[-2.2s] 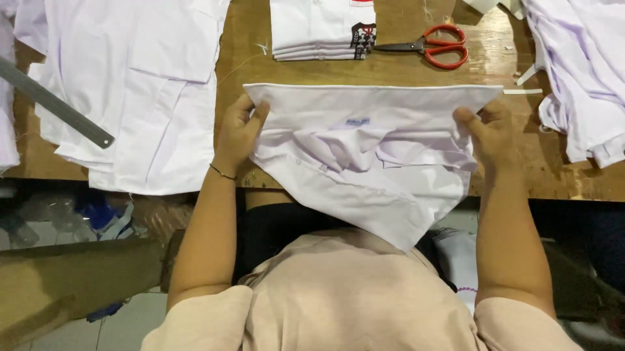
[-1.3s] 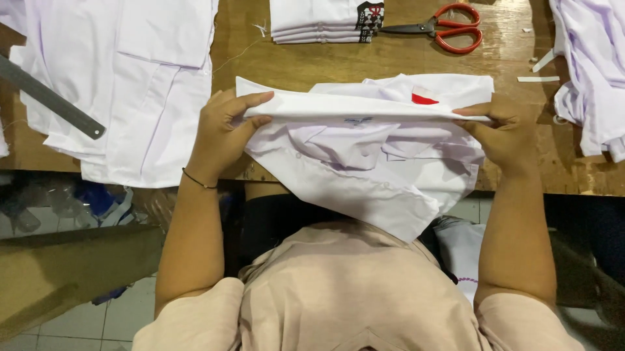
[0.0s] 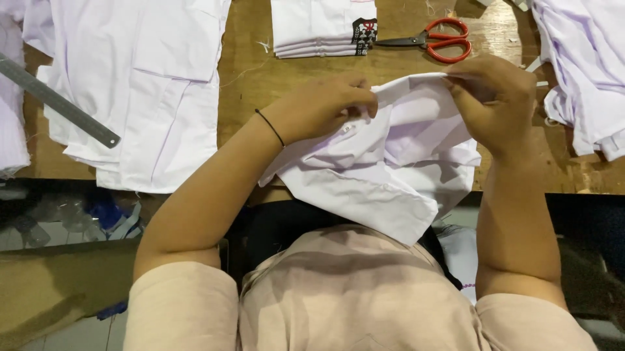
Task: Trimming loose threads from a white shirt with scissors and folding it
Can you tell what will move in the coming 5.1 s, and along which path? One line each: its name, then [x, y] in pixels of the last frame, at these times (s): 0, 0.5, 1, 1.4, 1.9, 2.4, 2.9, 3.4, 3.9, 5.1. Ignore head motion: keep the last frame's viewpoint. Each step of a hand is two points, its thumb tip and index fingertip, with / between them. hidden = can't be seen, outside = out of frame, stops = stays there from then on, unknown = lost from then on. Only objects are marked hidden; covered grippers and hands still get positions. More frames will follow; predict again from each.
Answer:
white short-sleeved shirt with red flag patch and crest: [386, 156] [378, 138] [381, 124] [360, 154] [357, 141] [353, 147] [357, 171] [368, 216] [425, 327] [354, 140]
left hand: [354, 109]/[367, 115] [341, 70]/[399, 30] unknown
right hand: [450, 77]/[450, 70] [450, 93]/[467, 82] [451, 125]/[461, 107] [350, 133]/[342, 132] [382, 92]/[372, 78] [337, 134]/[336, 109] [399, 195]/[381, 129] [436, 190]/[432, 167] [557, 221]/[538, 160] [411, 67]/[421, 55]

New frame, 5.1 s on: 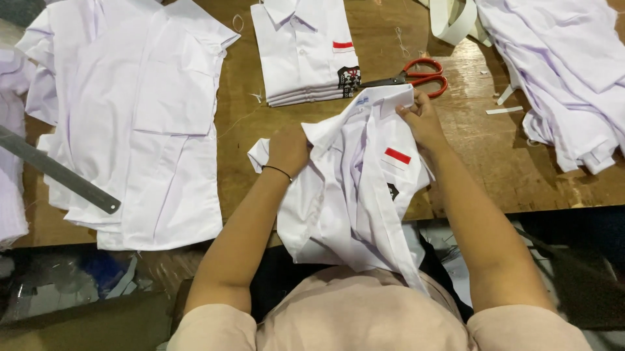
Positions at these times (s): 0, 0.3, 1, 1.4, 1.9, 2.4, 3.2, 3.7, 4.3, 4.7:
white short-sleeved shirt with red flag patch and crest: [352, 180] [351, 178] [351, 177] [351, 175] [346, 181] [349, 185] [355, 183] [372, 179] [371, 177] [368, 176]
left hand: [309, 145]/[306, 138] [305, 133]/[298, 124] [316, 140]/[318, 136] [310, 125]/[314, 121] [308, 122]/[305, 106] [331, 130]/[331, 121] [376, 125]/[362, 107] [372, 109]/[366, 101] [357, 101]/[359, 96] [350, 100]/[357, 95]
right hand: [398, 109]/[405, 97] [394, 110]/[399, 100] [397, 110]/[418, 98] [403, 111]/[401, 93] [380, 133]/[381, 115] [370, 127]/[378, 126] [435, 160]/[440, 152] [488, 146]/[502, 132] [480, 159]/[478, 143] [483, 153]/[488, 139]

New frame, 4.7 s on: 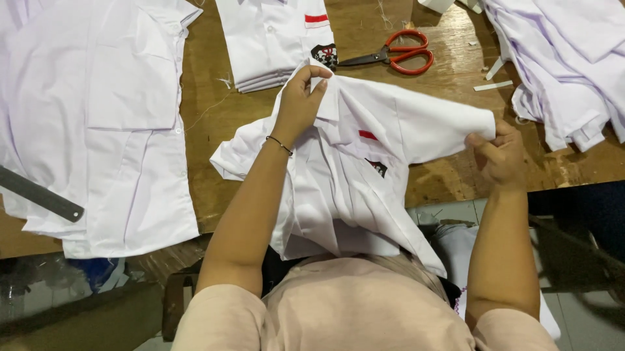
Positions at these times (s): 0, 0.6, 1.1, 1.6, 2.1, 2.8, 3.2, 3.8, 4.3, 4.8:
white short-sleeved shirt with red flag patch and crest: [347, 166] [351, 165] [359, 162] [361, 158] [357, 159] [352, 161] [351, 171] [360, 165] [361, 158] [355, 162]
left hand: [322, 84]/[330, 77] [326, 79]/[334, 70] [342, 104]/[352, 83] [347, 91]/[350, 70] [351, 98]/[362, 88] [350, 113]/[367, 91] [421, 111]/[427, 80] [390, 68]/[400, 63] [373, 65]/[383, 53] [435, 135]/[442, 113]
right hand: [468, 136]/[474, 120] [472, 120]/[519, 82] [465, 114]/[473, 96] [479, 109]/[498, 85] [423, 207]/[428, 191] [376, 245]/[367, 242] [419, 217]/[426, 209] [445, 205]/[450, 211] [451, 226]/[468, 229] [442, 246]/[449, 213]

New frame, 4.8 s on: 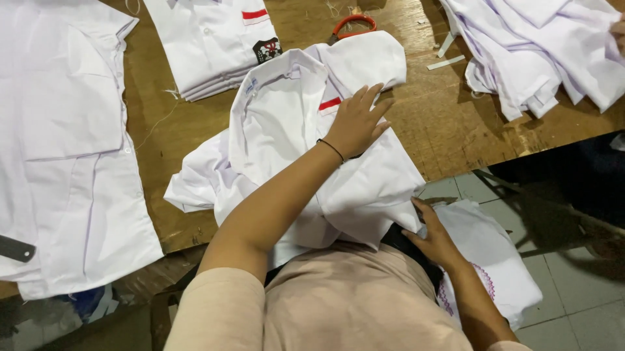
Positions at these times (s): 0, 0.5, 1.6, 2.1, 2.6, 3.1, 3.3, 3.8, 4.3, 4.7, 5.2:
white short-sleeved shirt with red flag patch and crest: [312, 161] [324, 166] [290, 161] [277, 166] [281, 160] [279, 160] [280, 160] [280, 157] [277, 156] [269, 160] [276, 159]
left hand: [387, 124]/[390, 100] [372, 119]/[379, 105] [229, 123]/[235, 108] [174, 185]/[170, 189] [184, 217]/[185, 196] [140, 222]/[142, 213] [138, 226]/[134, 217] [116, 227]/[142, 207] [142, 222]/[144, 208] [125, 245]/[134, 266] [142, 257]/[137, 251]
right hand: [410, 233]/[413, 199] [459, 232]/[465, 233] [346, 171]/[341, 165] [223, 116]/[231, 113] [231, 83]/[228, 77] [234, 78]/[232, 73] [235, 78]/[235, 77] [239, 85]/[239, 85] [229, 92]/[236, 100] [216, 86]/[242, 91] [214, 116]/[213, 111]

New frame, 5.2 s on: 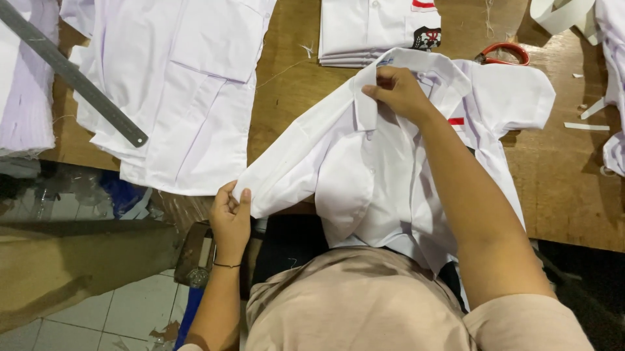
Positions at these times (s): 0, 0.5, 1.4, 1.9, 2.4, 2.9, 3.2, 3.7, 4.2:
white short-sleeved shirt with red flag patch and crest: [405, 154] [404, 159] [410, 159] [417, 162] [415, 161] [418, 161] [418, 162] [415, 162] [412, 163]
left hand: [245, 191]/[240, 183] [246, 180]/[230, 173] [389, 130]/[388, 125] [409, 120]/[406, 116] [414, 122]/[415, 114] [414, 123]/[419, 113] [412, 125]/[420, 114] [411, 125]/[416, 118] [411, 120]/[408, 115]
right hand: [362, 90]/[362, 86] [363, 87]/[368, 87] [461, 96]/[462, 100] [420, 126]/[424, 132] [421, 119]/[423, 123] [420, 123]/[427, 123] [426, 119]/[432, 127] [416, 123]/[422, 131] [412, 122]/[424, 124]

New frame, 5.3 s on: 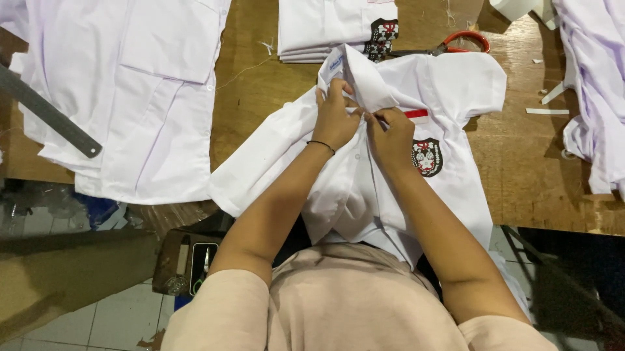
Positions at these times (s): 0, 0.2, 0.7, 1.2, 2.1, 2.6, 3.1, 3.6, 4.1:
left hand: [361, 112]/[351, 94] [359, 111]/[345, 92] [356, 113]/[353, 101] [356, 117]/[355, 111] [361, 115]/[357, 111] [359, 116]/[356, 113] [354, 116]/[357, 114] [358, 111]/[359, 112] [360, 110]/[353, 93]

